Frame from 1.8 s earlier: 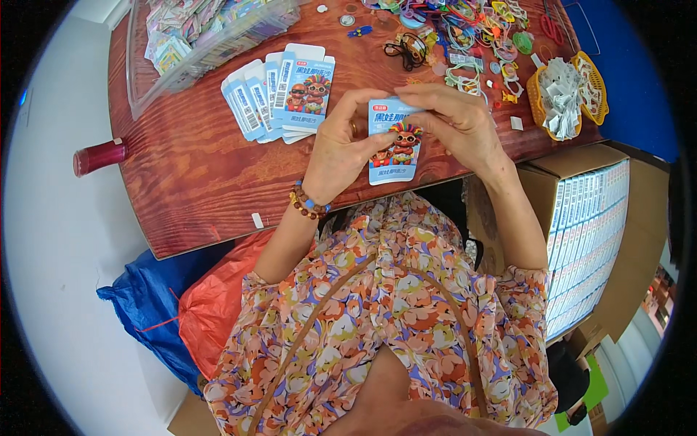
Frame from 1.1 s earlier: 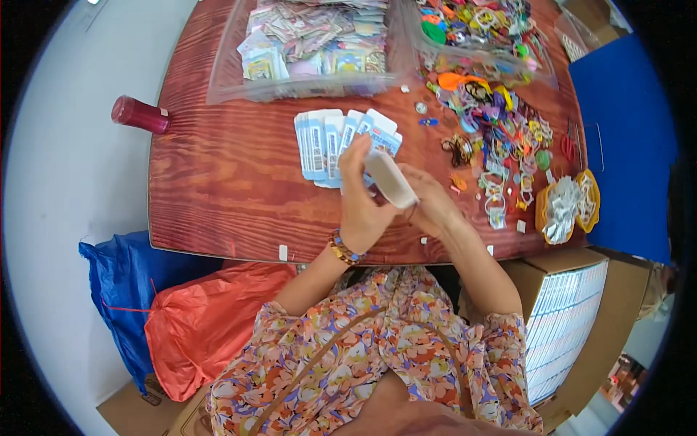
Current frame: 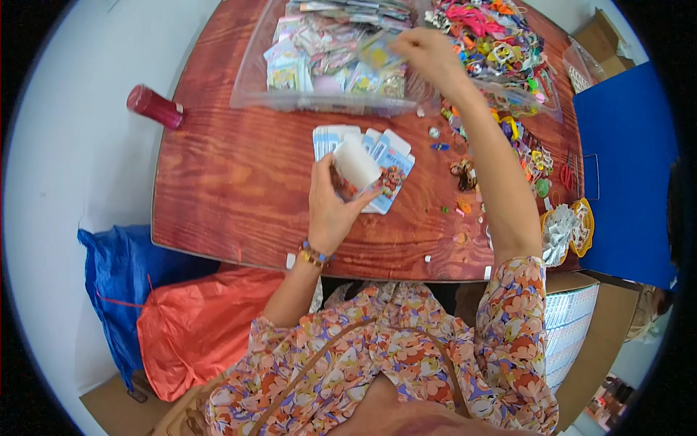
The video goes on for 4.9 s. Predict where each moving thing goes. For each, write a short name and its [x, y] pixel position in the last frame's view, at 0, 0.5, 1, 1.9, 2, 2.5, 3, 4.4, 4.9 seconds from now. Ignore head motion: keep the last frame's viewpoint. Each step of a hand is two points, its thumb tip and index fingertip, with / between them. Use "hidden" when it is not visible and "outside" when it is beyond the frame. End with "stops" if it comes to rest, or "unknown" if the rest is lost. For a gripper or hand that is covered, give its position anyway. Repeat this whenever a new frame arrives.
light blue cartoon box: [354, 171] [411, 182] [412, 184] [426, 198] [426, 196] [434, 200] [445, 207] [458, 204] [462, 195]
yellow card in clear wrapper: [380, 51] [440, 175] [413, 182] hidden hidden hidden hidden hidden hidden
pale green plastic loop toy: hidden hidden hidden hidden [491, 205] [484, 202] [488, 200] [474, 207] [464, 188]
left hand: [376, 192]/[336, 155] [418, 200]/[404, 150] [422, 212]/[400, 166] [425, 222]/[420, 178] [428, 222]/[417, 177] [436, 228]/[426, 180] [444, 234]/[436, 185] [455, 226]/[451, 181] [464, 226]/[457, 181]
right hand: [396, 47]/[398, 46] [457, 173]/[458, 152] [486, 201]/[487, 189] [474, 208]/[473, 197] [500, 211]/[501, 203] [485, 205]/[491, 202] [490, 207]/[492, 202] [481, 202]/[482, 193] [508, 211]/[510, 205]

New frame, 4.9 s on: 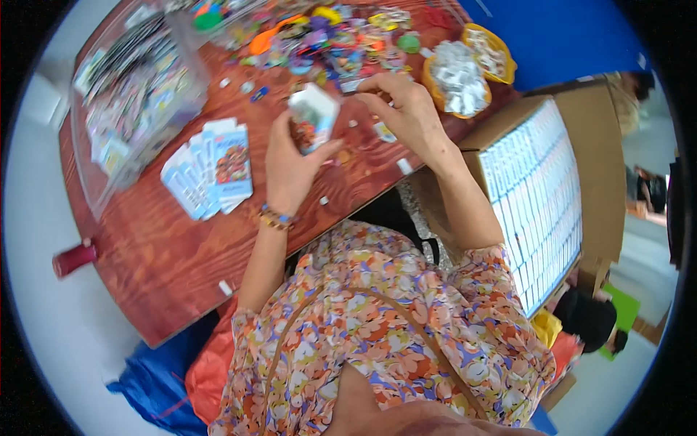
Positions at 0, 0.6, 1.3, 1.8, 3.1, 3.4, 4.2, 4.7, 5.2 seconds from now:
light blue cartoon box: [310, 119] [333, 123] [354, 125] [377, 120] [396, 110] [385, 110] [345, 116] [342, 114] [352, 113]
pale green plastic loop toy: [307, 111] [335, 121] hidden hidden hidden hidden hidden hidden hidden
small silver-white sachet: hidden hidden [486, 63] [479, 70] [432, 98] [399, 93] hidden hidden hidden
left hand: [337, 145]/[296, 110] [356, 145]/[317, 104] [370, 151]/[336, 102] [388, 147]/[357, 96] [396, 139]/[371, 91] [391, 137]/[363, 93] [372, 138]/[330, 99] [367, 139]/[326, 100] [373, 137]/[332, 95]
right hand: [369, 96]/[369, 88] [471, 51]/[472, 60] [483, 67]/[482, 61] [478, 70]/[474, 68] [431, 83]/[433, 84] [406, 85]/[405, 79] [493, 52]/[494, 49] [490, 66]/[491, 64] [500, 43]/[501, 44]

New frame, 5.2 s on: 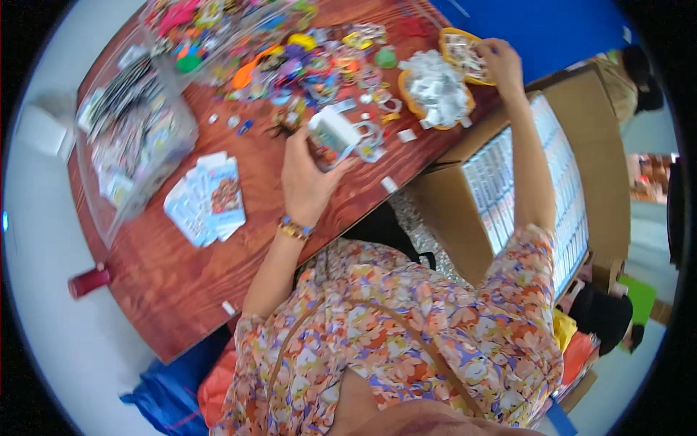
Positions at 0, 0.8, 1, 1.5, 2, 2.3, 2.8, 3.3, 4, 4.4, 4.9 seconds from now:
light blue cartoon box: [331, 138] [309, 131] [311, 129] [318, 159] [323, 180] [324, 182] [325, 184] [344, 188] [376, 181] [575, 202] [586, 217]
left hand: [354, 159]/[309, 123] [332, 148]/[289, 124] [328, 148]/[282, 123] [306, 169]/[289, 136] [317, 187]/[305, 156] [319, 187]/[304, 155] [324, 190]/[300, 154] [338, 191]/[332, 156] [358, 187]/[362, 156] [373, 214]/[362, 157] [364, 211]/[361, 168]
right hand: [476, 44]/[479, 44] [326, 149]/[315, 130] [321, 149]/[316, 126] [338, 150]/[331, 133] [332, 149]/[325, 146] [333, 154]/[322, 148] [339, 164]/[321, 153] [358, 171]/[348, 154] [387, 181]/[381, 158] [566, 209]/[576, 196] [587, 221]/[594, 214]

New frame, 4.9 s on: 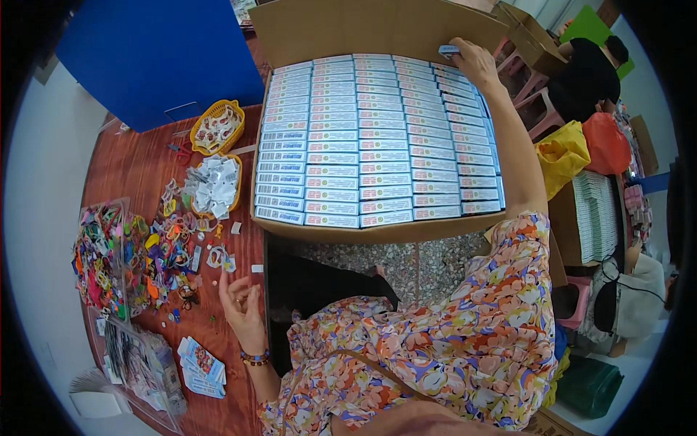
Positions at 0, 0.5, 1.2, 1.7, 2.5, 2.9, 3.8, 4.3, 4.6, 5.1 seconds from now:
light blue cartoon box: [450, 51] [451, 64] [446, 65] [447, 67] [455, 47] [440, 64] [437, 65] [435, 70] [433, 68] hidden
left hand: [252, 289]/[225, 269] [278, 250]/[267, 221] [333, 154]/[335, 129] [429, 105]/[422, 79] [441, 94]/[433, 74] [441, 95]/[434, 75] [439, 96]/[433, 75] [439, 97]/[433, 76] [437, 95]/[431, 76] [391, 132]/[363, 93]
right hand: [454, 53]/[453, 39] [453, 70]/[447, 51] [447, 71]/[438, 54] [450, 73]/[441, 56] [456, 51]/[458, 39] [449, 69]/[451, 55] [452, 76]/[443, 59] [449, 84]/[441, 70] [448, 81]/[440, 69] [462, 71]/[462, 62]

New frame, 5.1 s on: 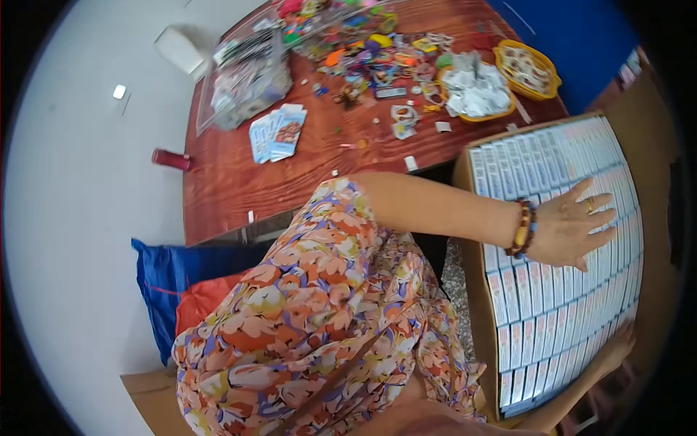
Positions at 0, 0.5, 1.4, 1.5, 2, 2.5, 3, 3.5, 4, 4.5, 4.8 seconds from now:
light blue cartoon box: [286, 131] [286, 131] [286, 131] [286, 131] [286, 131] [286, 131] [294, 128] [332, 131] [337, 134] [330, 143] [321, 143]
left hand: [581, 272]/[612, 229] [527, 210]/[542, 175] [408, 214]/[426, 194] [408, 218]/[426, 198] [292, 154]/[284, 140] [297, 144]/[278, 136] [296, 142]/[289, 141] [350, 160]/[324, 119] [355, 151]/[336, 130] [344, 156]/[323, 129] [338, 160]/[314, 131]
right hand: [628, 323]/[636, 319] [631, 325]/[641, 316] [538, 207]/[569, 191] [540, 209]/[570, 192] [368, 173]/[363, 158] [361, 162]/[357, 157] [354, 126]/[352, 119] [354, 129]/[355, 132] [360, 137]/[363, 118] [356, 141]/[355, 117] [352, 142]/[348, 123]

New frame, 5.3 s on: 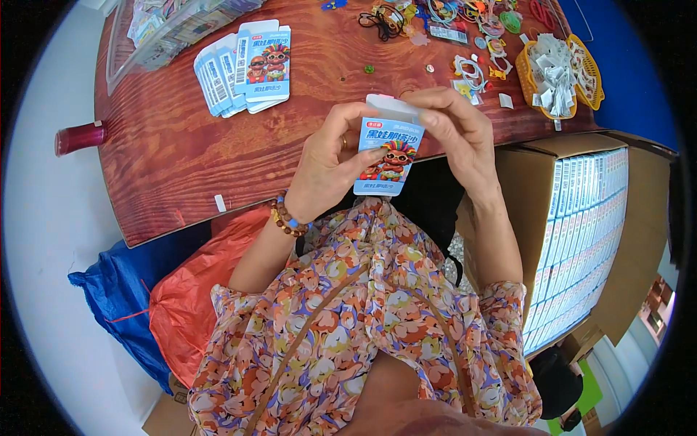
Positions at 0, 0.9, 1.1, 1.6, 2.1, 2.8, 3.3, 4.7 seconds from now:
light blue cartoon box: [388, 149] [387, 156] [389, 152] [391, 153] [370, 101] [273, 110] [251, 85] [153, 179]
left hand: [382, 151]/[372, 109] [384, 153]/[369, 96] [387, 148]/[384, 96] [387, 148]/[387, 113] [399, 125]/[326, 49] [316, 129]/[249, 92] [283, 102]/[228, 76] [161, 156]/[146, 167]
right hand: [420, 115]/[411, 104] [413, 135]/[399, 113] [414, 137]/[401, 106] [415, 134]/[405, 115] [385, 87]/[371, 85] outside outside [374, 2]/outside

